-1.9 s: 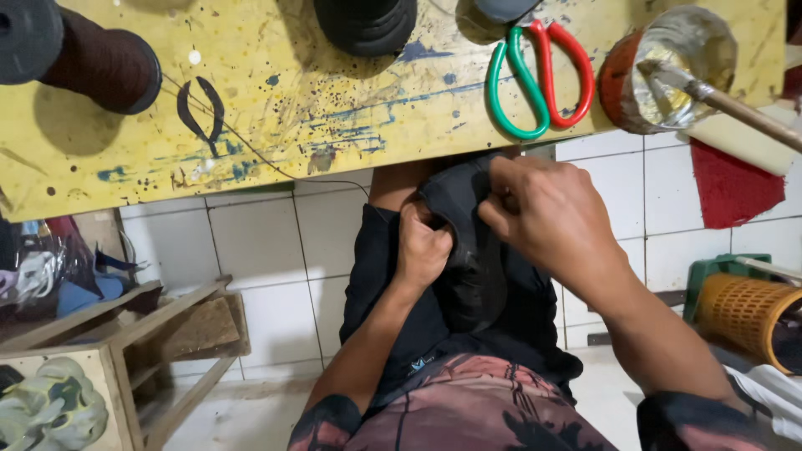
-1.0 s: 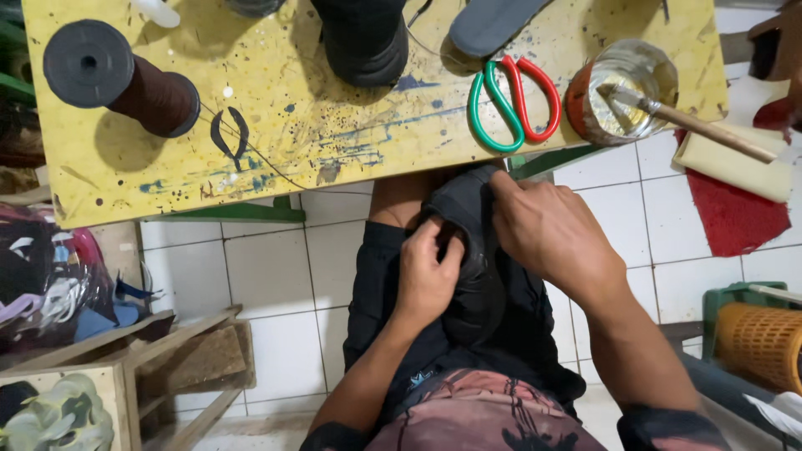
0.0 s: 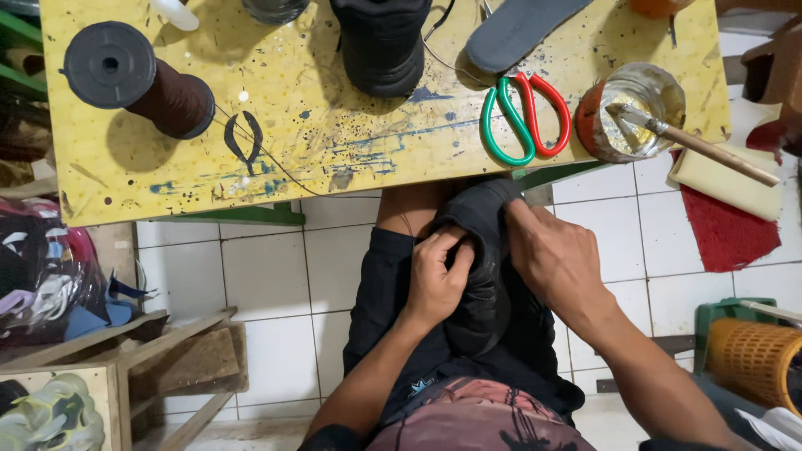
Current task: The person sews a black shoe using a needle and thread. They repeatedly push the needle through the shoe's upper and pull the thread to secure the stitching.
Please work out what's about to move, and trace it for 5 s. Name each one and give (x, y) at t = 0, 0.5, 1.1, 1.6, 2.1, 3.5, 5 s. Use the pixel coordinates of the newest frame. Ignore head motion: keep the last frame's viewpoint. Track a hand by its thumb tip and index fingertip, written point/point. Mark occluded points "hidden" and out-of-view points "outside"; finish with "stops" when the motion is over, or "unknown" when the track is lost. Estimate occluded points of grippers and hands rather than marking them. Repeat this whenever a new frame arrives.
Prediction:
sewing needle tool: hidden (540, 210) (552, 221) (535, 217) hidden hidden hidden
brown thread: (316, 194) (319, 195) (328, 192) (334, 192) (323, 194) (331, 190) (337, 179)
left hand: (463, 240)/(481, 227) (463, 240)/(476, 236) (459, 242)/(457, 262) (459, 245)/(455, 262) (448, 240)/(437, 258) (431, 271)/(437, 290) (458, 232)/(471, 228)
right hand: (519, 226)/(517, 226) (539, 214)/(548, 209) (583, 218)/(568, 232) (539, 221)/(535, 204) (591, 293)/(596, 307) (497, 246)/(510, 206) (581, 230)/(579, 200)

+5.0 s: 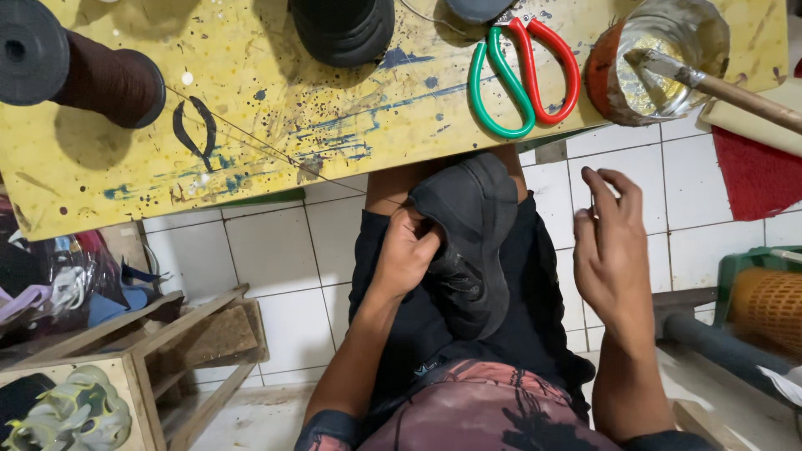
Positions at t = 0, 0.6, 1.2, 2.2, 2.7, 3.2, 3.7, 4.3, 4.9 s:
left hand: (446, 217)/(461, 212) (446, 218)/(460, 212) (445, 223)/(460, 214) (446, 228)/(448, 231) (445, 228)/(449, 229) (455, 227)/(461, 230) (458, 229)/(470, 225) (460, 222)/(464, 222) (455, 224)/(452, 229)
right hand: (587, 210)/(586, 173) (502, 217)/(493, 211) (501, 217)/(491, 213) (489, 216)/(492, 176) (511, 209)/(516, 210) (516, 213)/(522, 212) (507, 206)/(515, 211) (543, 224)/(534, 240) (568, 248)/(554, 232)

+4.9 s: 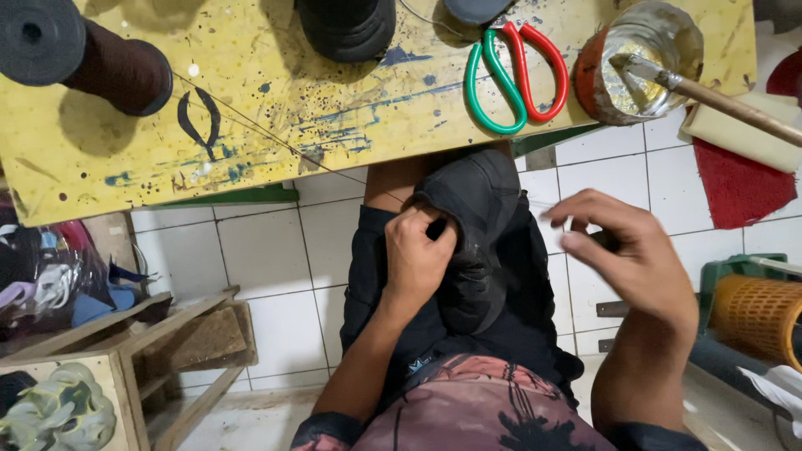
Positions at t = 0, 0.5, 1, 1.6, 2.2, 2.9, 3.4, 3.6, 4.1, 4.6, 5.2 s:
black shoe: (471, 238) (470, 240) (467, 240) (461, 237) (458, 236) (454, 234) (458, 234) (460, 236) (456, 236) (457, 229) (455, 226)
left hand: (452, 217)/(449, 222) (448, 219)/(449, 227) (445, 219)/(448, 223) (382, 252)/(382, 274) (430, 225)/(447, 213) (432, 213)/(448, 208) (431, 223)/(446, 221) (440, 212)/(453, 206) (444, 216)/(452, 210) (438, 218)/(449, 211) (445, 217)/(456, 206)
right hand: (559, 237)/(546, 223) (554, 211)/(540, 218) (613, 283)/(608, 260) (474, 231)/(517, 250) (477, 228)/(489, 190) (471, 231)/(484, 226) (479, 235)/(487, 217) (550, 195)/(545, 178) (491, 221)/(485, 209) (493, 215)/(483, 205) (477, 203)/(483, 200)

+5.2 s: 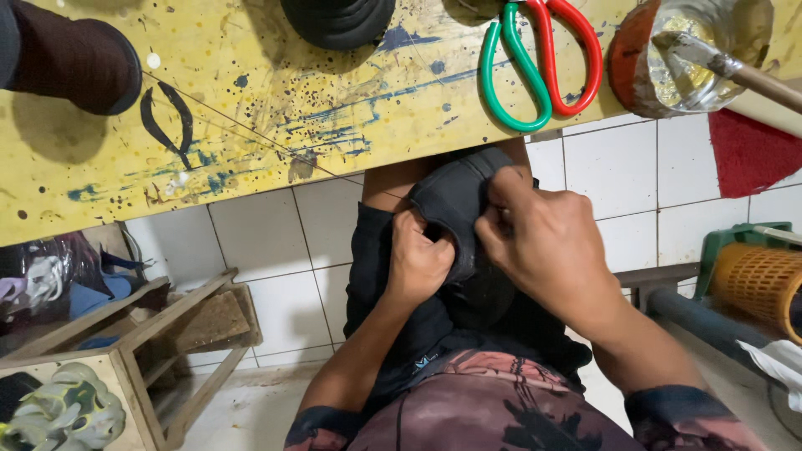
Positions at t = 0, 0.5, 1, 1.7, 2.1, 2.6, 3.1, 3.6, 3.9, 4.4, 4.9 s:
black shoe: (466, 233) (480, 247) (482, 250) (483, 247) (486, 254) (481, 255) (483, 253) (480, 253) (482, 250) (481, 245) (478, 243)
left hand: (454, 220)/(466, 207) (449, 272)/(450, 276) (447, 208)/(459, 201) (464, 222)/(475, 220) (462, 246)/(456, 242) (448, 218)/(460, 223) (460, 228)/(473, 221) (452, 225)/(463, 217) (461, 222)/(467, 220) (458, 221)/(471, 215) (452, 222)/(474, 213)
right hand: (492, 211)/(498, 207) (520, 216)/(530, 215) (527, 217)/(529, 217) (518, 218)/(528, 209) (531, 223)/(530, 212) (521, 227)/(523, 216) (529, 227)/(522, 214) (575, 193)/(583, 218) (587, 244)/(577, 217) (533, 225)/(515, 211) (534, 223)/(515, 209)

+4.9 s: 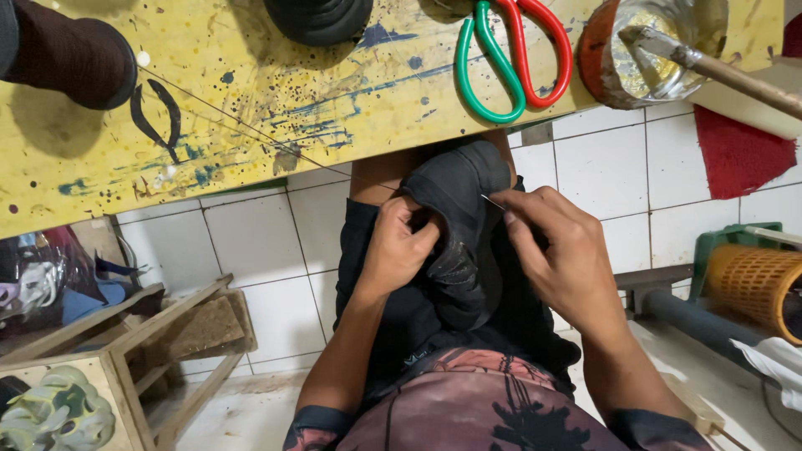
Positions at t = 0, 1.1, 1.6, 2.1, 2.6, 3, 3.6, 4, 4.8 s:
black shoe: (460, 233) (460, 253) (463, 258) (463, 252) (461, 250) (467, 248) (463, 241) stops
left hand: (436, 214)/(457, 205) (438, 228)/(447, 222) (433, 248)/(437, 246) (443, 213)/(452, 210) (436, 218)/(451, 219) (446, 219)/(452, 214) (451, 219)/(449, 216) (445, 225)/(442, 208) (433, 225)/(440, 225)
right hand: (512, 211)/(494, 198) (506, 216)/(505, 214) (505, 207)/(503, 215) (497, 207)/(498, 209) (496, 209)/(497, 212) (523, 198)/(536, 186) (534, 196)/(523, 209) (539, 228)/(542, 227) (549, 238)/(544, 256)

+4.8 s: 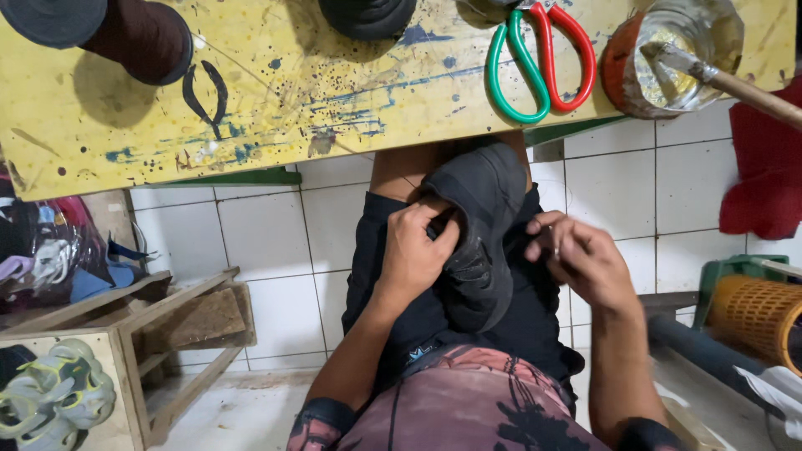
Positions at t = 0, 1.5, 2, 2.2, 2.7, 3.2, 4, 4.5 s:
left hand: (454, 214)/(461, 214) (433, 211)/(444, 204) (446, 211)/(458, 202) (448, 210)/(463, 204) (444, 215)/(456, 225) (461, 202)/(467, 201) stops
right hand: (564, 235)/(558, 253) (486, 227)/(472, 215) (485, 228)/(499, 211) (487, 226)/(504, 230) (494, 230)/(506, 216) (521, 228)/(519, 211) (510, 202)/(502, 200) (509, 203)/(503, 200)

